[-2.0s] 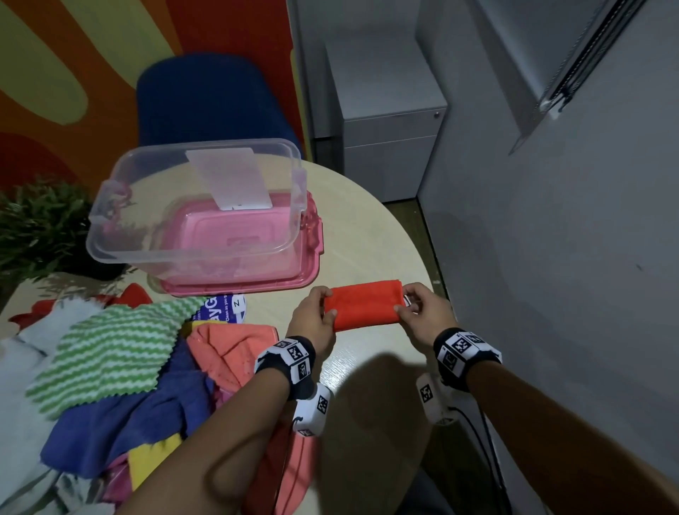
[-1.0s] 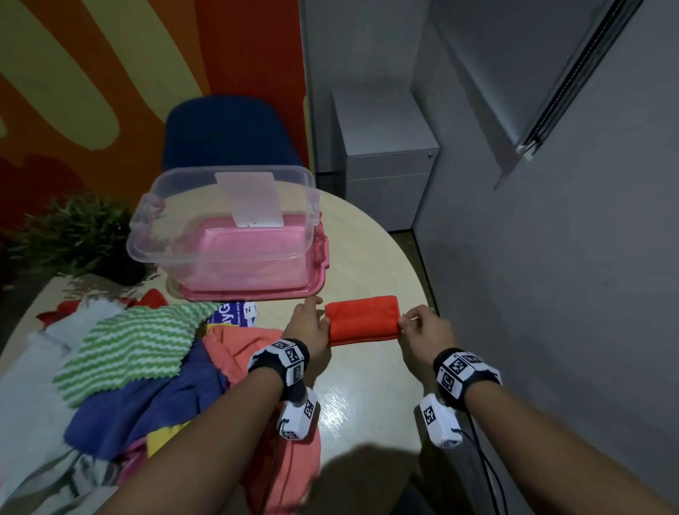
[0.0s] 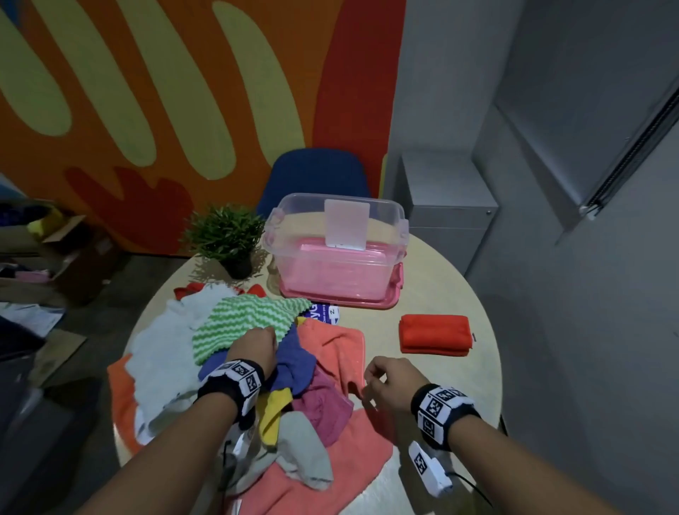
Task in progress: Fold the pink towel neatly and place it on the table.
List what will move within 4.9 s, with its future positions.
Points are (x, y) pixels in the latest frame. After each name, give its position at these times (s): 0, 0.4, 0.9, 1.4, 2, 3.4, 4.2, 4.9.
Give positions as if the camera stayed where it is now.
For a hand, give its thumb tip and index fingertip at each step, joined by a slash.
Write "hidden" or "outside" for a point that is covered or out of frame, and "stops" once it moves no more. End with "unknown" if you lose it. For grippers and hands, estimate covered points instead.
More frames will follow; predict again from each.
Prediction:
salmon pink towel: (339, 356) (339, 356) (344, 373) (356, 387) (369, 395) (436, 398) (426, 424) (423, 424)
magenta cloth: (325, 406) (325, 406) (325, 406) (339, 432) (337, 388) stops
left hand: (268, 342)/(268, 345) (271, 347)/(270, 349) (300, 382)/(300, 376) (329, 416)/(330, 387) (363, 375)/(346, 373) (376, 306)/(380, 304) (353, 440)/(359, 438) (364, 427)/(371, 409)
right hand: (373, 376)/(368, 381) (360, 405)/(357, 400) (363, 401)/(372, 397) (377, 389)/(373, 387) (367, 339)/(364, 341) (534, 338)/(540, 332) (506, 468)/(509, 475) (490, 461)/(496, 450)

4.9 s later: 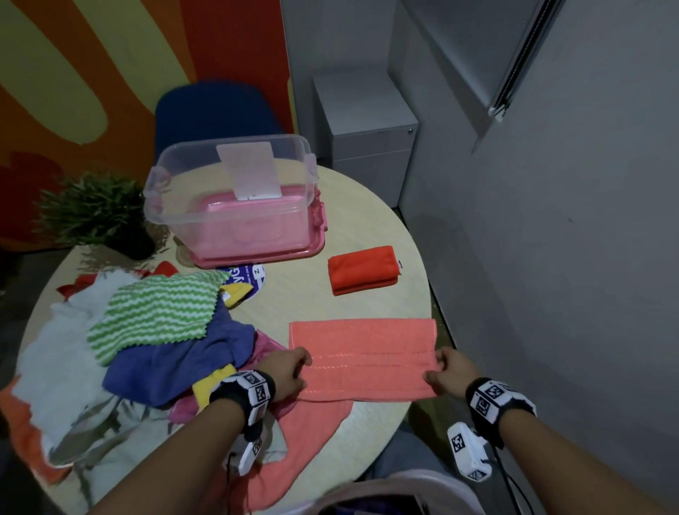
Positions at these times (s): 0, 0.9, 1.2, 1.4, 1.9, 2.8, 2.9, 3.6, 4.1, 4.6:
salmon pink towel: (363, 359) (355, 256) (361, 363) (370, 378) (380, 356) (371, 356) (373, 355) (379, 335) (376, 337) (374, 316)
left hand: (305, 380)/(310, 360) (326, 265)/(335, 247) (330, 387)/(326, 388) (337, 393)/(332, 401) (350, 346)/(354, 318) (336, 389)/(347, 366) (344, 376)/(346, 366) (349, 319)/(342, 324) (348, 319)/(340, 322) (348, 350)/(356, 323)
right hand: (424, 375)/(428, 364) (407, 246)/(413, 237) (391, 369)/(395, 365) (394, 375)/(396, 369) (411, 338)/(410, 331) (401, 393)/(393, 380) (401, 375)/(398, 368) (409, 327)/(401, 322) (400, 369)/(387, 350) (409, 352)/(385, 316)

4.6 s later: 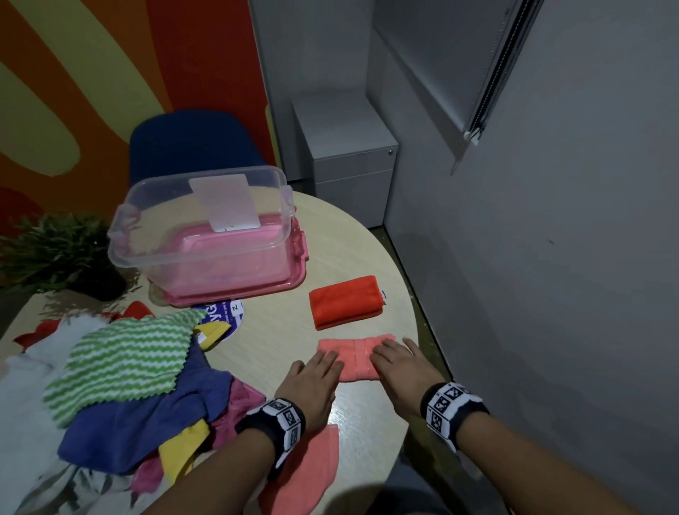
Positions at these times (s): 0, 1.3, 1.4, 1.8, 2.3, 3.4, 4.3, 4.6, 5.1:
salmon pink towel: (356, 358) (323, 380) stops
salmon pink towel: (306, 470) (306, 470) (306, 470) (281, 472) (307, 337) (279, 414) (288, 432) (291, 431) (293, 436)
left hand: (333, 391)/(340, 360) (245, 393)/(245, 392) (243, 425)/(243, 415) (269, 422)/(272, 386) (241, 349)/(227, 349) (193, 376)/(199, 376) (224, 458)/(222, 462) (213, 416)/(214, 418) (203, 426)/(202, 421)
right hand: (397, 389)/(370, 351) (334, 431)/(331, 412) (324, 457)/(325, 424) (308, 417)/(308, 417) (329, 262)/(320, 251) (356, 350)/(350, 352) (348, 431)/(350, 431) (351, 405)/(349, 382) (359, 394)/(359, 392)

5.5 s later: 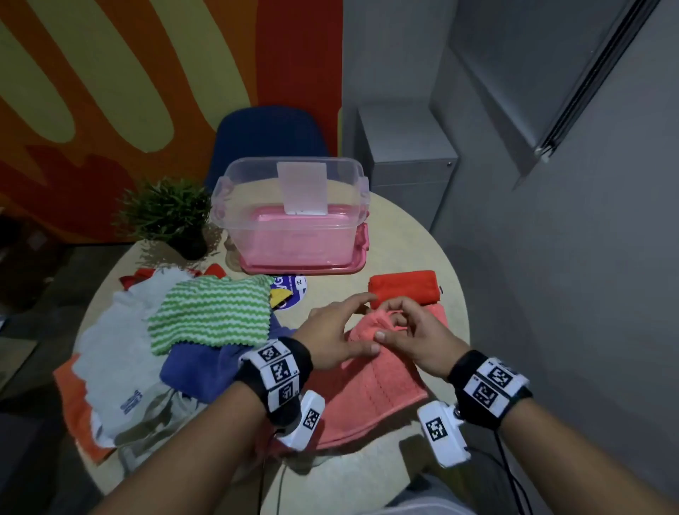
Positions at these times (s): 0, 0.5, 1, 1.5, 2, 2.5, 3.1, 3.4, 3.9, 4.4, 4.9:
salmon pink towel: (435, 315) (435, 315) (435, 315) (435, 315) (435, 315) (435, 315) (435, 315) (435, 315) (435, 315) (435, 315) (423, 335)
salmon pink towel: (361, 388) (366, 259) (376, 390) (380, 402) (381, 368) (380, 368) (379, 395) (384, 398) (380, 406) (377, 398) (382, 401)
magenta cloth: (335, 363) (335, 363) (335, 363) (335, 363) (335, 363) (335, 363) (310, 361) (307, 372) stops
left hand: (380, 346)/(378, 304) (340, 222)/(350, 212) (352, 429)/(343, 419) (359, 431)/(353, 429) (352, 335)/(348, 330) (350, 421)/(348, 386) (323, 430)/(337, 388) (351, 430)/(360, 421) (353, 421)/(352, 415) (345, 392)/(344, 378) (360, 388)/(357, 372)
right hand: (374, 335)/(375, 316) (428, 258)/(429, 247) (411, 424)/(410, 417) (423, 448)/(414, 432) (413, 346)/(407, 325) (409, 436)/(401, 395) (412, 437)/(405, 432) (416, 431)/(417, 432) (417, 425)/(420, 421) (405, 398)/(412, 389) (411, 376)/(418, 371)

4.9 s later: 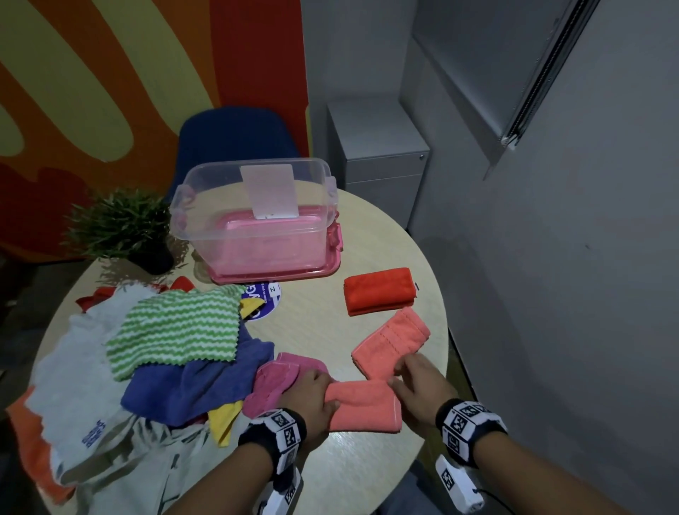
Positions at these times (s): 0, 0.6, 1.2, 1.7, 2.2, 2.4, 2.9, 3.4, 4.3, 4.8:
salmon pink towel: (390, 343) (383, 318) (389, 348) stops
salmon pink towel: (363, 406) (368, 351) (387, 324) (380, 328) (385, 325) stops
magenta cloth: (279, 380) (279, 380) (279, 380) (279, 380) (279, 380) (279, 380) (306, 394) (308, 396) (302, 401) (299, 408)
left hand: (339, 396)/(336, 378) (358, 333)/(361, 319) (365, 312)/(360, 306) (350, 321)/(342, 319) (349, 320)/(342, 324) (301, 339)/(306, 342) (295, 435)/(276, 381) (287, 421)/(281, 380) (272, 407)/(281, 381) (252, 409)/(256, 411)
right hand: (390, 378)/(397, 372) (394, 322)/(387, 318) (409, 311)/(414, 298) (414, 312)/(417, 301) (418, 306)/(431, 300) (414, 336)/(419, 331) (332, 418)/(331, 366) (338, 406)/(347, 402) (317, 406)/(329, 399) (324, 414)/(332, 411)

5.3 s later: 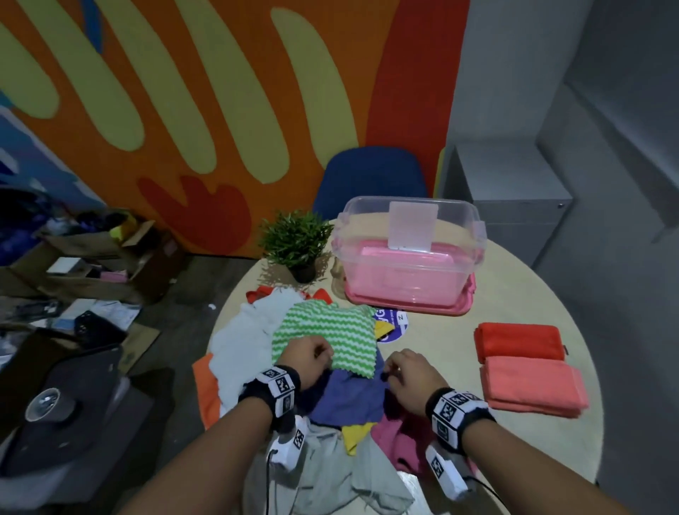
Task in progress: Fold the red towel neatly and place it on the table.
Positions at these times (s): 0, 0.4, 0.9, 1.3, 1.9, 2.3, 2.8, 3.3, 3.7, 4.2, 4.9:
red towel: (260, 294) (260, 294) (267, 290) (275, 266) (350, 322) (363, 316) (393, 317) (384, 385) (379, 414) (377, 413) (382, 399)
left hand: (329, 349)/(329, 355) (244, 305)/(249, 308) (263, 286)/(259, 295) (260, 239)/(267, 239) (350, 243)/(358, 245) (318, 210)/(326, 219) (278, 253)/(278, 261) (302, 308)/(311, 308) (308, 422)/(299, 437) (314, 413)/(303, 408) (314, 377)/(310, 383)
right hand: (393, 379)/(387, 375) (314, 345)/(314, 322) (312, 357)/(313, 337) (316, 357)/(321, 335) (360, 304)/(364, 264) (436, 300)/(433, 299) (516, 278)/(522, 282) (465, 336)/(463, 337) (476, 456)/(468, 460) (448, 447)/(460, 440) (457, 418)/(459, 413)

